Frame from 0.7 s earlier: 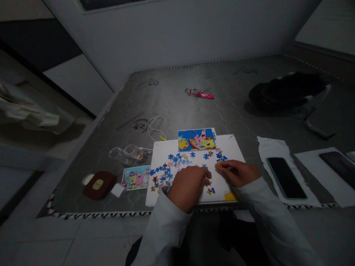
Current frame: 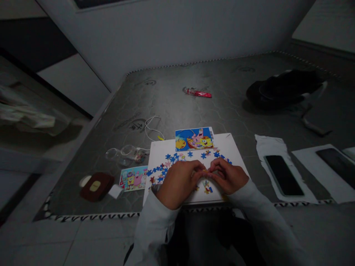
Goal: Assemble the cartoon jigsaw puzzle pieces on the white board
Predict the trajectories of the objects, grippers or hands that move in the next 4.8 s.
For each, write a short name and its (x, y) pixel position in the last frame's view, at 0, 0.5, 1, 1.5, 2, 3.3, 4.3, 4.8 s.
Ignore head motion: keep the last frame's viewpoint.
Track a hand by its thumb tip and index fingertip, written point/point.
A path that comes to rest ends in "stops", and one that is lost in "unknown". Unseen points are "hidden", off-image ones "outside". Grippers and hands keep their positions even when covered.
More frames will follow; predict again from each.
blue jigsaw piece: (184, 191) (184, 191) (184, 191) (185, 191) (192, 191) (188, 187) stops
left hand: (205, 173)/(205, 172) (184, 178)/(184, 178) (187, 179)/(187, 176) (182, 197)/(184, 187) (190, 196)/(190, 189) (183, 188)/(189, 186) (185, 183)/(191, 183) (184, 192)/(186, 184)
right hand: (209, 173)/(212, 171) (200, 184)/(201, 181) (192, 188)/(195, 185) (194, 189)/(198, 184) (197, 189)/(199, 183) (200, 189)/(198, 185) (200, 188)/(198, 186) (197, 189)/(196, 180)

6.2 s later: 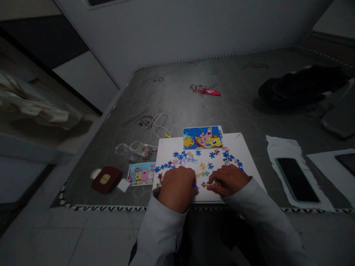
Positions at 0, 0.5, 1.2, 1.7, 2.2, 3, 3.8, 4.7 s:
left hand: (195, 193)/(193, 186) (184, 174)/(181, 173) (153, 171)/(152, 170) (146, 176)/(150, 171) (144, 179)/(149, 173) (145, 176)/(148, 173) (157, 179)/(152, 178) (167, 187)/(162, 183)
right hand: (207, 187)/(211, 183) (206, 182)/(211, 180) (211, 176)/(213, 174) (210, 173)/(213, 172) (212, 173)/(214, 171) stops

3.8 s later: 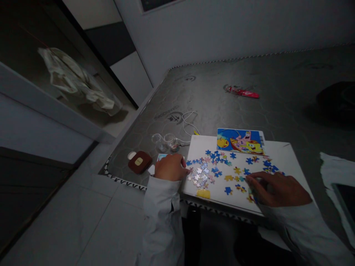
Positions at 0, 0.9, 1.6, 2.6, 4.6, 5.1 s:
left hand: (188, 171)/(183, 169) (198, 181)/(194, 176) (197, 168)/(194, 167) (210, 169)/(206, 166) unknown

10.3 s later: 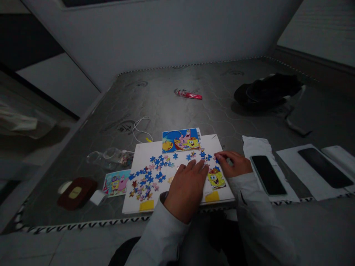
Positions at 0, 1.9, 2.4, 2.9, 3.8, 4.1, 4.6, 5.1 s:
left hand: (201, 177)/(209, 166) (129, 171)/(139, 159) (131, 174)/(136, 171) (136, 170)/(142, 166) (178, 166)/(176, 153) (176, 166)/(175, 155) (167, 166)/(167, 154) (139, 172)/(142, 164)

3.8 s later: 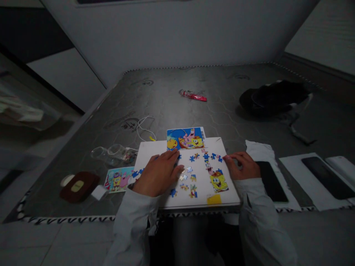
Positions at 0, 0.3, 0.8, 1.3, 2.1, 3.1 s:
left hand: (181, 167)/(180, 154) (180, 167)/(178, 155) (171, 166)/(171, 154) (143, 170)/(146, 162) (139, 173)/(146, 166) (138, 176)/(145, 168)

